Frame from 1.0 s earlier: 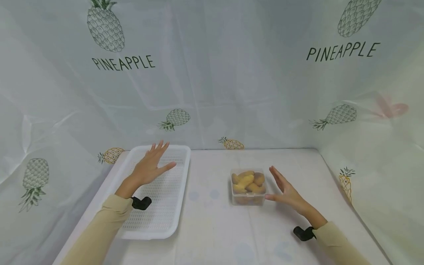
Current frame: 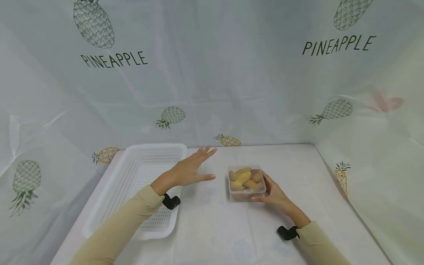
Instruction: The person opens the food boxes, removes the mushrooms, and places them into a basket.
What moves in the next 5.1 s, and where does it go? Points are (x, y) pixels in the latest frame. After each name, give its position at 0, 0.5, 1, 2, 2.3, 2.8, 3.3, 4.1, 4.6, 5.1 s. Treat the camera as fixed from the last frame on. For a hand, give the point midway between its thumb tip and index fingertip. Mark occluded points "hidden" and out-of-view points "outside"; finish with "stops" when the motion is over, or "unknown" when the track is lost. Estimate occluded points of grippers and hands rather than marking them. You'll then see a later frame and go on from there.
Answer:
clear plastic box lid: (246, 178) (246, 178) (246, 178) (247, 179) (247, 179) (247, 178) (247, 178) (247, 170) (245, 162) (245, 157)
left hand: (215, 163) (240, 176) (256, 185) (258, 188) (258, 188) (258, 187) (259, 184) (256, 175) (248, 163) (240, 154)

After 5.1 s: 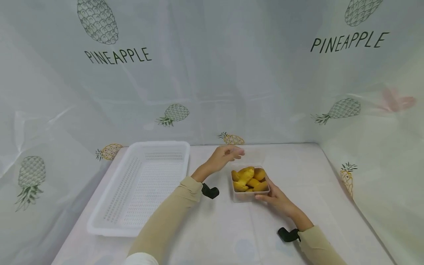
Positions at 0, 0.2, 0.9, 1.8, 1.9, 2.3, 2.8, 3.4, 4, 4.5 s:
clear plastic box lid: (249, 156) (248, 155) (247, 154) (245, 154) (244, 154) (244, 156) (242, 158) (241, 155) stops
left hand: (244, 153) (242, 150) (238, 148) (234, 150) (234, 150) (233, 155) (233, 157) (227, 149) (226, 140) (243, 153)

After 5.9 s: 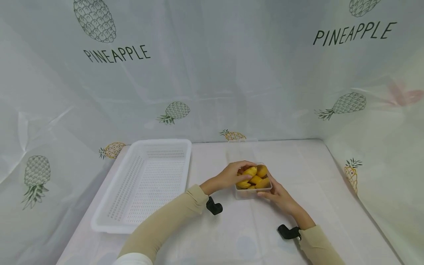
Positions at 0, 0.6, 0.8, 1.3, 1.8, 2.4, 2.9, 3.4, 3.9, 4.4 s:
yellow mushroom with thick stem: (248, 176) (249, 173) (251, 170) (241, 161) (215, 149) (183, 150) (168, 158) (168, 169) stops
left hand: (257, 173) (259, 169) (260, 165) (248, 151) (220, 139) (185, 139) (169, 149) (170, 162) (166, 163) (167, 147)

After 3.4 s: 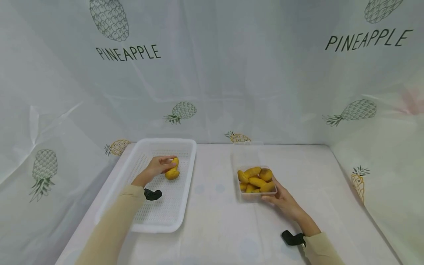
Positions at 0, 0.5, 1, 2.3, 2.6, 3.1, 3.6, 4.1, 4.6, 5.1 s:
left hand: (175, 161) (171, 163) (173, 146) (254, 164) (267, 179) (272, 187) stops

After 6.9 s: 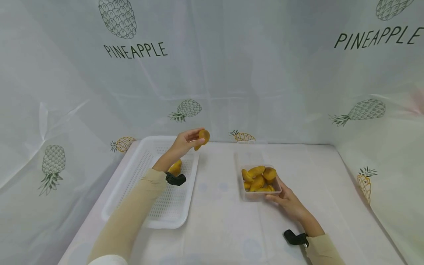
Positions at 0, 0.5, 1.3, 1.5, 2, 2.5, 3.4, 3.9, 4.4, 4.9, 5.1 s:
yellow mushroom with brown cap: (202, 138) (179, 144) (166, 162) (166, 164) stops
left hand: (204, 135) (180, 140) (168, 158) (168, 160) (166, 154) (182, 141) (246, 152) (272, 166) (276, 174) (277, 176) (277, 178)

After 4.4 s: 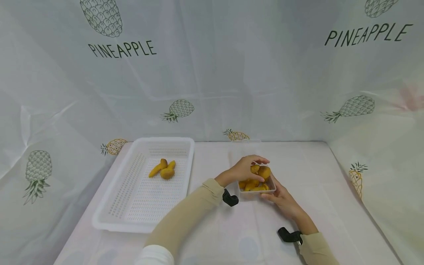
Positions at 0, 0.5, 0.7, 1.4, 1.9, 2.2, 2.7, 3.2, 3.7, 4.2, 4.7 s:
yellow mushroom with long curved stem: (264, 173) (264, 173) (265, 173) (266, 173) (266, 168) (265, 163) (252, 156) (226, 145) (190, 143) (176, 151) (176, 158)
left hand: (270, 173) (270, 175) (271, 177) (272, 174) (271, 167) (268, 161) (253, 152) (224, 140) (185, 137) (170, 146) (172, 153)

